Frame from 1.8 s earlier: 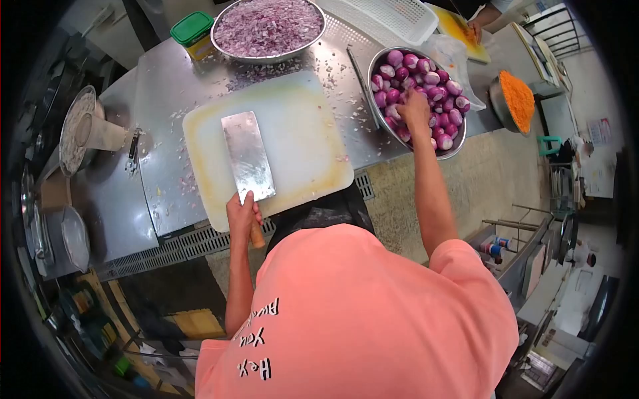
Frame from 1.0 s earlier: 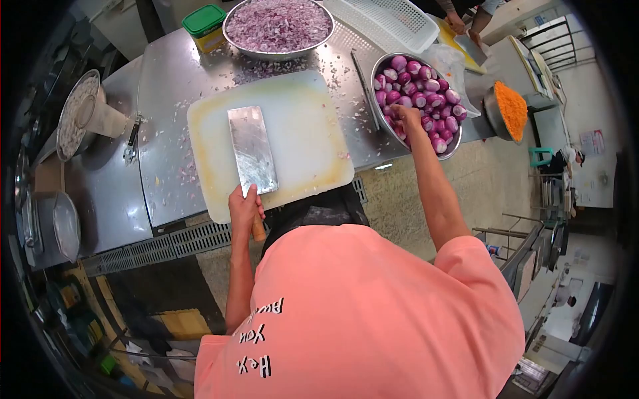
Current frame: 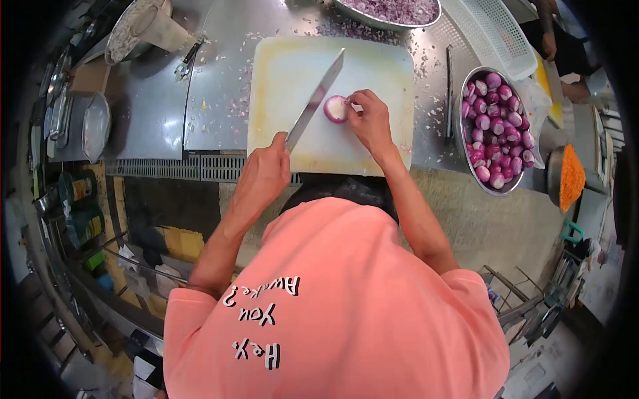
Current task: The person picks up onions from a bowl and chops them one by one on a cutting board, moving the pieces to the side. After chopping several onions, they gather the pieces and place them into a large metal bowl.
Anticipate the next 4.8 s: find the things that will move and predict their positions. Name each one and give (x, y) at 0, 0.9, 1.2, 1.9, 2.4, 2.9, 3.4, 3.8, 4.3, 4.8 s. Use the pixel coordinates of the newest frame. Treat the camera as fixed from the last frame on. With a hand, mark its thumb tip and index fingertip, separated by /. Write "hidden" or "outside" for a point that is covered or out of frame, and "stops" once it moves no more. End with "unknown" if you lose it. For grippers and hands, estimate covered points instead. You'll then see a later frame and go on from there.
steel cleaver: (313, 105) (324, 101) (326, 102) (340, 92) (349, 91) (347, 92) (284, 85) (285, 84) (332, 98) (344, 92)
peeled red onion: (336, 109) (325, 132) (324, 133) (325, 132) (329, 127) (330, 130) (377, 72) (397, 66) stops
red onion half: hidden (321, 98) (321, 98) (321, 98) (321, 98) (321, 98) (321, 98) (325, 102) (320, 137) (324, 138)
left hand: (283, 151)/(279, 137) (301, 143)/(297, 134) (304, 155)/(298, 137) (319, 143)/(314, 131) (321, 143)/(319, 130) (321, 140)/(318, 125) (275, 138)/(272, 128) (273, 136)/(270, 124) (307, 157)/(303, 142) (316, 145)/(314, 135)
right hand: (350, 103)/(348, 99) (325, 137)/(324, 120) (331, 130)/(328, 124) (334, 129)/(333, 125) (336, 131)/(335, 129) (339, 133)/(339, 130) (377, 72)/(378, 67) (318, 107)/(323, 91) (332, 132)/(328, 127) (334, 133)/(331, 127)

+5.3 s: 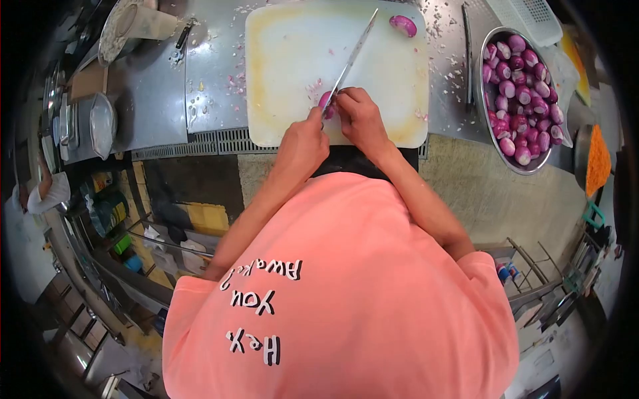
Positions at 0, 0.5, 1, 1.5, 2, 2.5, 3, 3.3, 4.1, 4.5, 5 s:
steel cleaver: (349, 64) (359, 61) (280, 60) (282, 59) (284, 58) (312, 76) (343, 54) (322, 65) (342, 57) (351, 59) (284, 57)
red onion half: (327, 104) (330, 99) (359, 58) (404, 35) stops
peeled red onion: hidden hidden hidden hidden (499, 68) (338, 75) (338, 78) (325, 102) (328, 103) (329, 99) (335, 90)
left hand: (321, 130)/(318, 120) (329, 120)/(326, 105) (275, 120)/(270, 109) (275, 121)/(270, 105) (275, 118)/(270, 101) (288, 144)/(281, 130) (315, 111)/(313, 98) (302, 124)/(297, 112) (319, 117)/(313, 108) (324, 121)/(320, 109) (278, 117)/(276, 106)
right hand: (341, 105)/(338, 100) (346, 107)/(343, 101) (365, 67)/(356, 57) (493, 52)/(493, 43) (490, 68)/(503, 56) (343, 78)/(344, 63) (349, 76)/(345, 68) (330, 104)/(327, 92) (339, 100)/(335, 96) (343, 101)/(340, 99) (334, 88)/(332, 79)

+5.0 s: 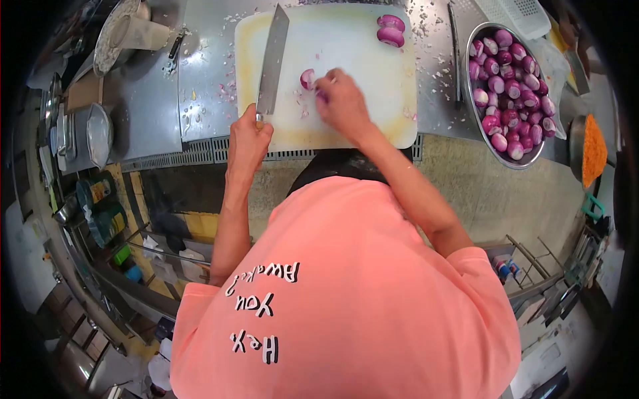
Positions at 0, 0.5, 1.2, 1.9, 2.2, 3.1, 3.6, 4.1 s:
steel cleaver: (272, 64) (272, 66) (321, 58) (329, 62) stops
peeled red onion: (323, 95) (388, 51) stops
red onion half: (308, 79) (306, 81) (317, 111) (319, 112) (317, 110) (364, 64) stops
left hand: (268, 123)/(266, 112) (267, 121)/(263, 110) (311, 117)/(303, 109) (313, 126)/(306, 111) (313, 120)/(306, 107) (315, 128)/(307, 114) stops
right hand: (322, 92)/(319, 84) (304, 81)/(301, 69) (322, 107)/(318, 103) (330, 110)/(327, 107) (331, 109)/(329, 105) (437, 145)/(435, 140) (403, 216)/(397, 222) (403, 219)/(397, 227)

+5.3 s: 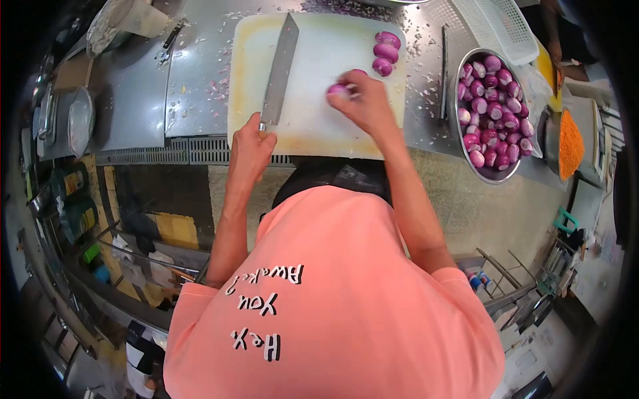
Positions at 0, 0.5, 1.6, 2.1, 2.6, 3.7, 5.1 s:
steel cleaver: (279, 74) (306, 99) (309, 69) (318, 66) (320, 73) (264, 67) (318, 67)
red onion half: (358, 73) (358, 73) (358, 73) (358, 73) (358, 73) (378, 76) (382, 78)
peeled red onion: (337, 93) (317, 94) (300, 115) (303, 114) (301, 111) (371, 90) (377, 91)
red onion half: hidden hidden (293, 86) (293, 86) (293, 86) (293, 86) (302, 111)
left hand: (273, 132)/(269, 121) (273, 170)/(268, 150) (292, 130)/(285, 114) (299, 125)/(292, 114) (303, 134)/(295, 121) (259, 123)/(250, 105) (291, 128)/(288, 121)
right hand: (333, 94)/(339, 81) (328, 89)/(325, 85) (312, 110)/(307, 106) (314, 113)/(306, 106) (316, 115)/(312, 111) (374, 94)/(364, 76) (314, 107)/(310, 103)

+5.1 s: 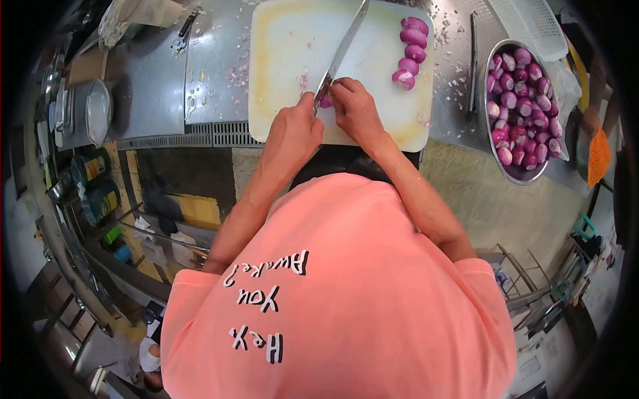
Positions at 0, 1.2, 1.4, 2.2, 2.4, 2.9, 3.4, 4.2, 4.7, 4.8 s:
steel cleaver: (340, 54) (352, 53) (314, 49) (314, 60) (311, 60) (285, 71) (277, 70) (331, 52) (311, 54) (314, 49)
red onion half: (326, 99) (329, 96) (326, 95) (406, 97) stops
peeled red onion: hidden hidden hidden hidden hidden hidden (411, 58) (328, 77) (315, 97) (314, 96)
left hand: (312, 117)/(310, 110) (327, 110)/(322, 94) (301, 107)/(291, 99) (305, 119)/(301, 103) (294, 122)/(289, 102) (274, 131)/(274, 118) (268, 127)/(267, 111) (300, 113)/(298, 102) (296, 119)/(289, 105) (300, 118)/(291, 104)
right hand: (337, 95)/(333, 90) (343, 97)/(341, 93) (330, 93)/(332, 89) (508, 112)/(514, 103) (494, 124)/(509, 124) (503, 121)/(503, 124) (400, 77)/(419, 52) (339, 71)/(337, 64) (321, 92)/(316, 84) (322, 90)/(317, 84)

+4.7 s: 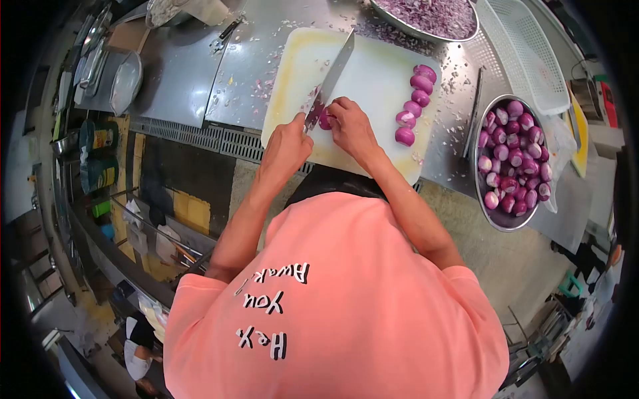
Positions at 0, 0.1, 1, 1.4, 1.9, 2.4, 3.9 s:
steel cleaver: (330, 82) (333, 78) (338, 76) (345, 78) (340, 72) (304, 79) (347, 79)
peeled red onion: (326, 121) (325, 120) (326, 121) (329, 120) (328, 118) (390, 144) (400, 149)
red onion half: (316, 93) (316, 93) (316, 93) (316, 93) (316, 93) (316, 93) (332, 127)
left hand: (306, 135)/(302, 122) (309, 135)/(304, 122) (320, 133)/(313, 127) (324, 132)/(318, 124) (319, 124)/(316, 113) (290, 132)/(287, 122) (326, 133)/(320, 118)
right hand: (331, 117)/(329, 109) (333, 116)/(329, 110) (336, 118)/(334, 114) (338, 119)/(335, 114) (339, 117)/(339, 111) (390, 157)/(384, 144) (341, 123)/(338, 120)

